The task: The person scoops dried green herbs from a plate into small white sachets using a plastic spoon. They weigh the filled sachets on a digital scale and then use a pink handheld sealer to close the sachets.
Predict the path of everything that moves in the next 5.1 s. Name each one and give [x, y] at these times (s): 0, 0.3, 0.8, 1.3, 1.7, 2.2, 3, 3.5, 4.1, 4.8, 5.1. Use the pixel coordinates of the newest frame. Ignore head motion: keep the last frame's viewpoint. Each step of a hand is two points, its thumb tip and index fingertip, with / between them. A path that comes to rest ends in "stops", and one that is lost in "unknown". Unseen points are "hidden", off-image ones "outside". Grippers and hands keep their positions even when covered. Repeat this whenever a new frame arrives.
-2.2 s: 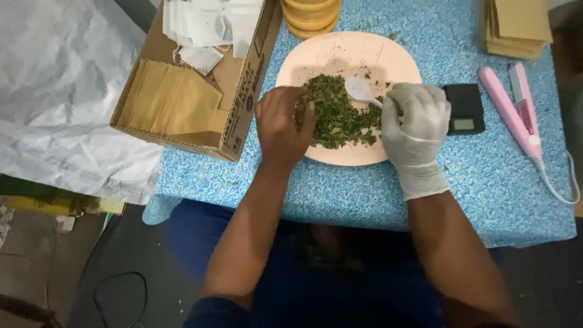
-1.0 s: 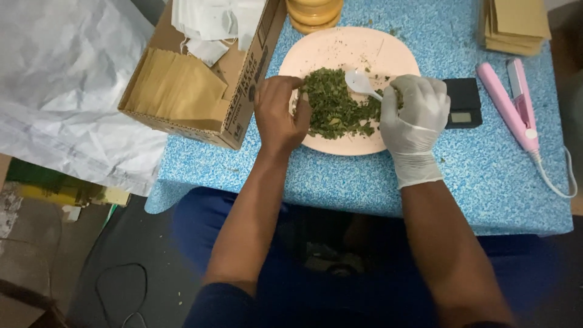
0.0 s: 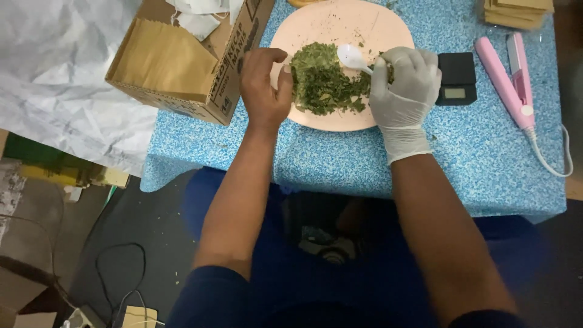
right hand: [382, 60]/[384, 63] [382, 59]/[385, 63] [391, 59]/[388, 65] [388, 61]/[384, 64] [389, 61]/[388, 63] [388, 59]/[388, 62] [382, 55]/[381, 52] [370, 52]/[372, 45] [375, 49]/[378, 43] [374, 52]/[376, 44] [378, 52]/[379, 51]

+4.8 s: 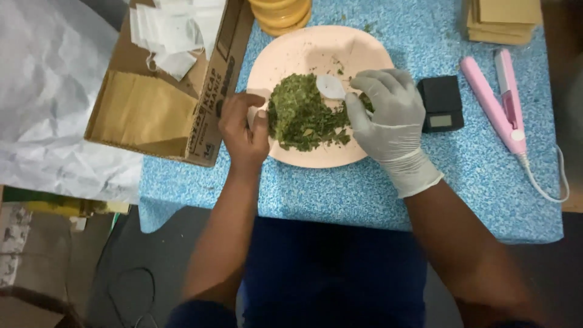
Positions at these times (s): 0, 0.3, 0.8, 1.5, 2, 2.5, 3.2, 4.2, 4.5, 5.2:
right hand: [351, 91]/[352, 83] [355, 91]/[357, 89] [352, 96]/[351, 92] [351, 100]/[347, 97] [345, 97]/[342, 92] [350, 95]/[346, 90] [342, 101]/[342, 95] [346, 94]/[345, 90] [338, 101]/[339, 96] [339, 103]/[340, 98]

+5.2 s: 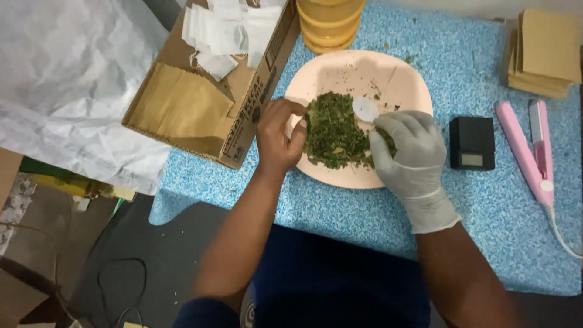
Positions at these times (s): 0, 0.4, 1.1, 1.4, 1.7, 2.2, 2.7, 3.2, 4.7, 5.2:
small white sachet: hidden hidden hidden hidden hidden hidden hidden [257, 38] [363, 100] [355, 98]
left hand: [298, 117]/[306, 113] [298, 118]/[308, 112] [299, 119]/[306, 113] [297, 120]/[305, 114] [303, 113]/[302, 99] [248, 18]/[240, 10] [253, 48]/[239, 5] [237, 58]/[237, 17] [347, 98]/[350, 80] [337, 97]/[333, 78]
right hand: [375, 129]/[376, 124] [372, 129]/[374, 122] [376, 129]/[379, 125] [374, 131]/[377, 125] [376, 127]/[377, 118] [350, 120]/[345, 113] [349, 116]/[345, 112] [357, 112]/[356, 105] [382, 98]/[391, 81] [410, 88]/[420, 67]

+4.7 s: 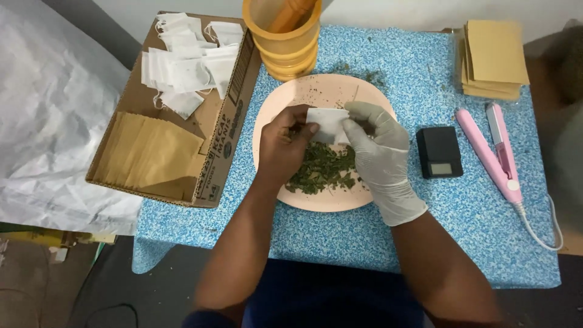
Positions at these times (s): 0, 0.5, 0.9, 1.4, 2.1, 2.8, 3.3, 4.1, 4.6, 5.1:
small white sachet: [328, 125] [321, 123] [313, 122] [312, 125] [313, 125] [315, 127] [314, 128] [344, 134] [366, 148] [379, 158]
pink handheld sealer: [494, 152] [494, 152] [495, 141] [515, 151] outside stops
left hand: [313, 124]/[312, 108] [304, 123]/[297, 106] [306, 123]/[299, 108] [305, 128]/[295, 111] [303, 128]/[294, 112] [306, 127]/[298, 112] [303, 128]/[296, 112] [331, 134]/[324, 118] [358, 147]/[350, 129] [366, 152]/[359, 136]
right hand: [345, 122]/[351, 105] [370, 110]/[375, 91] [492, 152]/[504, 138] [497, 164]/[510, 152] [440, 180]/[455, 164] [442, 178]/[453, 163] [442, 180]/[464, 159] [420, 170]/[437, 148] [402, 150]/[415, 136] [394, 154]/[413, 127]

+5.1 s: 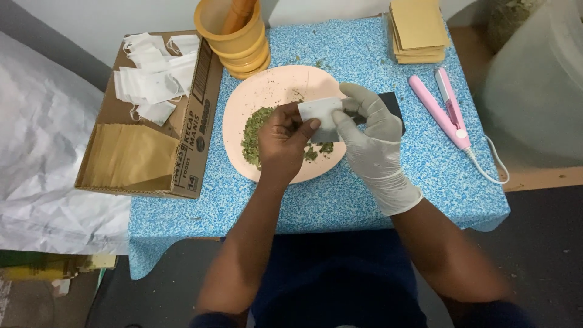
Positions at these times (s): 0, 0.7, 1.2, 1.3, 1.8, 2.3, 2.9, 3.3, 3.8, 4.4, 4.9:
small white sachet: [322, 119] [330, 116] [344, 110] [360, 102] [392, 93] [386, 95] [386, 101] stops
left hand: [315, 121]/[307, 107] [327, 123]/[319, 108] [333, 125]/[322, 109] [327, 125]/[317, 109] [296, 114]/[293, 102] [292, 111]/[288, 100] [277, 92]/[273, 82] [280, 98]/[276, 88] [274, 99]/[269, 89] stops
right hand: [336, 115]/[344, 88] [342, 120]/[352, 87] [349, 116]/[362, 82] [365, 104]/[379, 70] [404, 100]/[410, 68] [398, 98]/[404, 70] [420, 78]/[418, 72] [427, 75]/[428, 64] stops

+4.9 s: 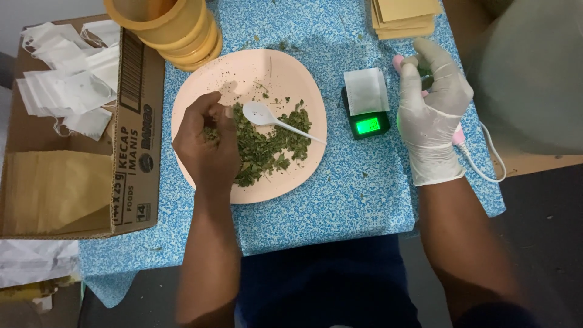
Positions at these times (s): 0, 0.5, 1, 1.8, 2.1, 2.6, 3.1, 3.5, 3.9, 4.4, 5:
small white sachet: [365, 90] [365, 90] [365, 90] [365, 90] [365, 93] [368, 94] [289, 133] [244, 107] stops
left hand: [224, 110]/[219, 97] [226, 110]/[219, 96] [226, 110]/[220, 98] [219, 110]/[214, 95] [217, 110]/[210, 95] [218, 110]/[211, 95] [282, 142]/[272, 104] [240, 113]/[236, 128] [240, 111]/[227, 135] [242, 111]/[234, 132] [236, 115]/[242, 115]
right hand: [413, 60]/[412, 45] [414, 60]/[413, 43] [413, 60]/[413, 43] [396, 75]/[389, 53] [366, 72]/[353, 43] [375, 59]/[348, 55] [282, 100]/[255, 80] [365, 92]/[349, 67] [400, 111]/[374, 85] [401, 108]/[371, 87] [398, 128]/[393, 108]

